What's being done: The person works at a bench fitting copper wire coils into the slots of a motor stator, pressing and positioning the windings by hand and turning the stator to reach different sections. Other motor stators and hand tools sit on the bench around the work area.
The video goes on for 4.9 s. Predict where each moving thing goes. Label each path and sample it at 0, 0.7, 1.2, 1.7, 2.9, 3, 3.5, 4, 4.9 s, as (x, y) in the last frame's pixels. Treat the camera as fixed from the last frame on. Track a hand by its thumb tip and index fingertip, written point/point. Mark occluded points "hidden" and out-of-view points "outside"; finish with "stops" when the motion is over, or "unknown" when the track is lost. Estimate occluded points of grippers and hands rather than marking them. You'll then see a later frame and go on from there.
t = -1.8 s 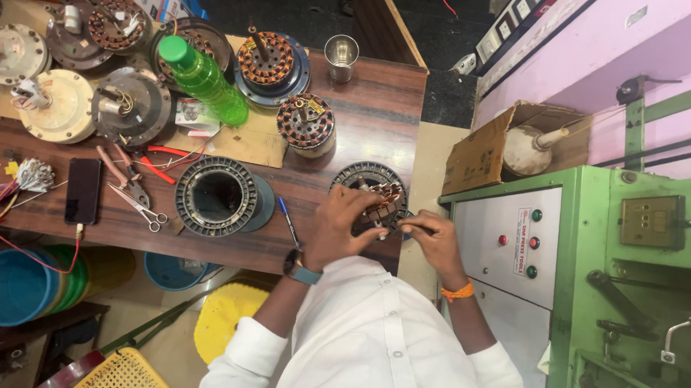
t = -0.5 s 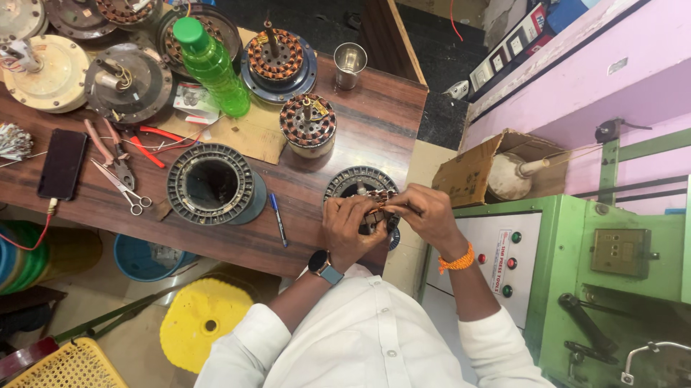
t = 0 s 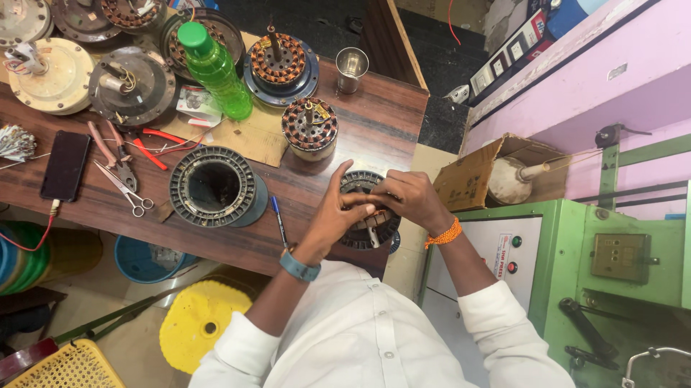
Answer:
left hand: (371, 209)/(349, 164) (369, 224)/(375, 184) (376, 222)/(366, 205) (373, 224)/(361, 210) (355, 208)/(354, 158) (353, 209)/(355, 164) (373, 225)/(371, 196) (375, 223)/(367, 205) (355, 207)/(352, 159)
right hand: (371, 197)/(382, 192) (379, 234)/(383, 236) (389, 209)/(392, 203) (385, 225)/(388, 219) (369, 213)/(376, 208) (368, 227)/(375, 225) (395, 234)/(395, 231) (386, 205)/(389, 199) (368, 218)/(371, 213)

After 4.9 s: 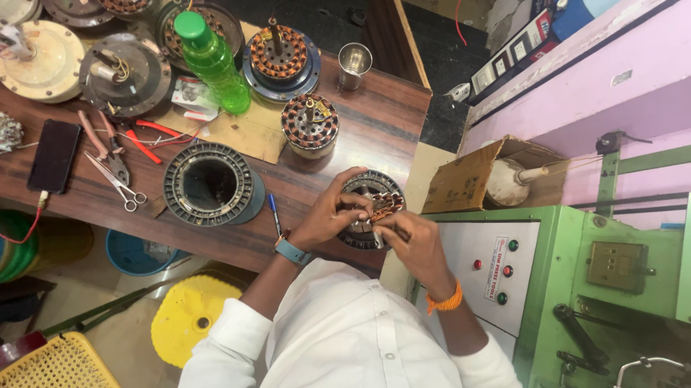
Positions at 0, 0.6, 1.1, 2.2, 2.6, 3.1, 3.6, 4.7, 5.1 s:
left hand: (366, 216)/(364, 168) (384, 235)/(380, 204) (385, 228)/(379, 209) (387, 226)/(377, 207) (379, 219)/(367, 167) (369, 211)/(383, 184) (390, 225)/(386, 202) (381, 213)/(374, 160) (372, 214)/(371, 169)
right hand: (378, 229)/(381, 224) (387, 246)/(387, 245) (398, 215)/(401, 208) (383, 202)/(389, 196) (376, 198)/(387, 191) (377, 236)/(382, 237) (406, 239)/(407, 236) (384, 202)/(391, 199) (384, 236)/(388, 235)

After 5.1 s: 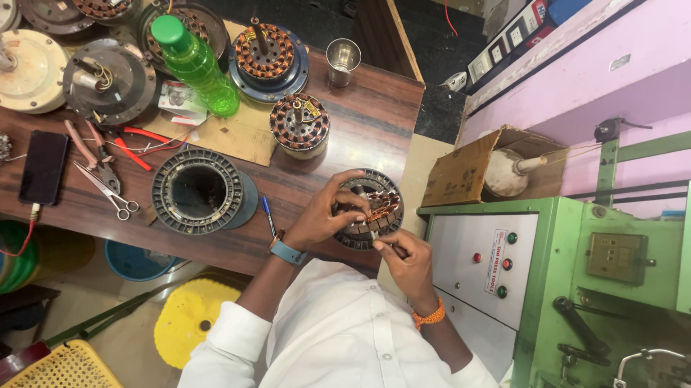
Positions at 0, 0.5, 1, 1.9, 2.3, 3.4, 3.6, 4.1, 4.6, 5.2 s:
motor stator with copper windings: (373, 211) (376, 216) (386, 221) (379, 221) (372, 218) (371, 225) (370, 225) (372, 220) (379, 221) (379, 223)
left hand: (363, 220)/(360, 174) (360, 222)/(368, 199) (390, 247)/(388, 211) (382, 236)/(375, 218) (381, 235)/(373, 218) (384, 237)/(374, 221) (381, 240)/(360, 204) (367, 225)/(360, 175) (380, 250)/(378, 209) (386, 236)/(378, 220)
right hand: (376, 242)/(380, 241) (370, 247)/(372, 245) (383, 256)/(383, 250) (391, 220)/(396, 213) (385, 223)/(390, 217) (375, 206)/(380, 200) (375, 204)/(380, 200) (374, 234)/(382, 228) (395, 244)/(396, 245) (398, 229)/(402, 224)

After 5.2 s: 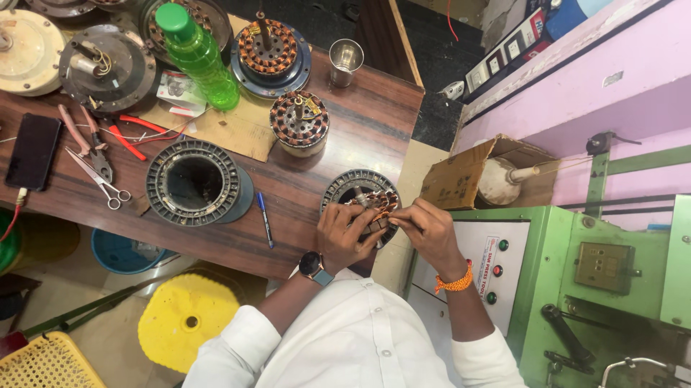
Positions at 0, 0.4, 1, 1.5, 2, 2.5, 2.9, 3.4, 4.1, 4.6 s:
motor stator with copper windings: (374, 212) (371, 209) (356, 206) (366, 205) (370, 209) (376, 215) (374, 218) (365, 213) (361, 212) (369, 210)
left hand: (380, 226)/(373, 209) (379, 225)/(370, 207) (367, 218)/(343, 177) (357, 219)/(361, 170) (363, 216)/(363, 201) (386, 230)/(377, 212) (385, 230)/(377, 217) (371, 215)/(347, 175) (369, 210)/(356, 156) (361, 218)/(367, 180)
right hand: (392, 219)/(396, 214) (385, 206)/(392, 202) (364, 201)/(371, 194) (377, 232)/(377, 229) (375, 244)/(373, 247) (411, 222)/(415, 220) (393, 217)/(399, 213) (376, 204)/(382, 196) (371, 203)/(380, 198) (370, 245)/(374, 246)

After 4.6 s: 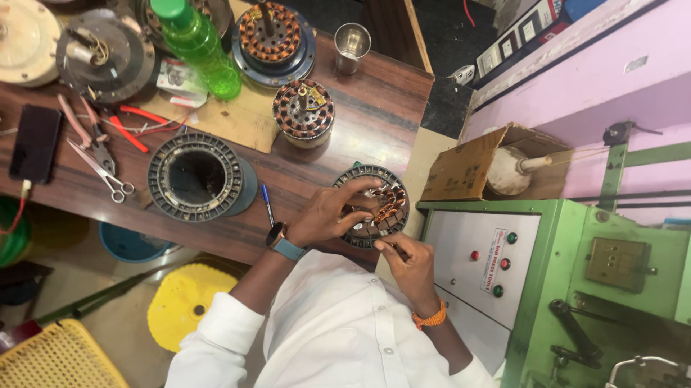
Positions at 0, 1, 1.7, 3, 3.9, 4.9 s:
left hand: (370, 217)/(377, 179) (393, 229)/(382, 213) (371, 212)/(348, 163) (387, 230)/(380, 213) (376, 212)/(355, 165) (392, 230)/(383, 209)
right hand: (378, 243)/(383, 244) (395, 216)/(402, 211) (367, 203)/(369, 196) (401, 224)/(407, 217) (375, 207)/(385, 197) (424, 235)/(424, 230)

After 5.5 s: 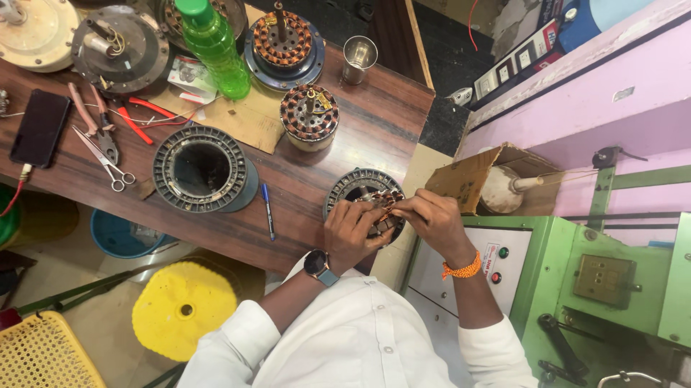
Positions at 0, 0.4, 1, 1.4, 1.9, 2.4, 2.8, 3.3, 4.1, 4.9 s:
left hand: (388, 225)/(380, 209) (391, 222)/(379, 213) (382, 215)/(363, 160) (371, 217)/(370, 177) (392, 235)/(391, 198) (389, 228)/(382, 210) (389, 231)/(379, 208) (374, 211)/(362, 159) (375, 216)/(377, 184) (395, 225)/(387, 208)
right hand: (393, 210)/(399, 206) (392, 201)/(396, 197) (383, 201)/(388, 196) (384, 237)/(389, 237) (401, 239)/(404, 237) (397, 215)/(403, 210) (383, 198)/(387, 195) (379, 215)/(391, 210) (381, 244)/(382, 244) (403, 212)/(407, 207)

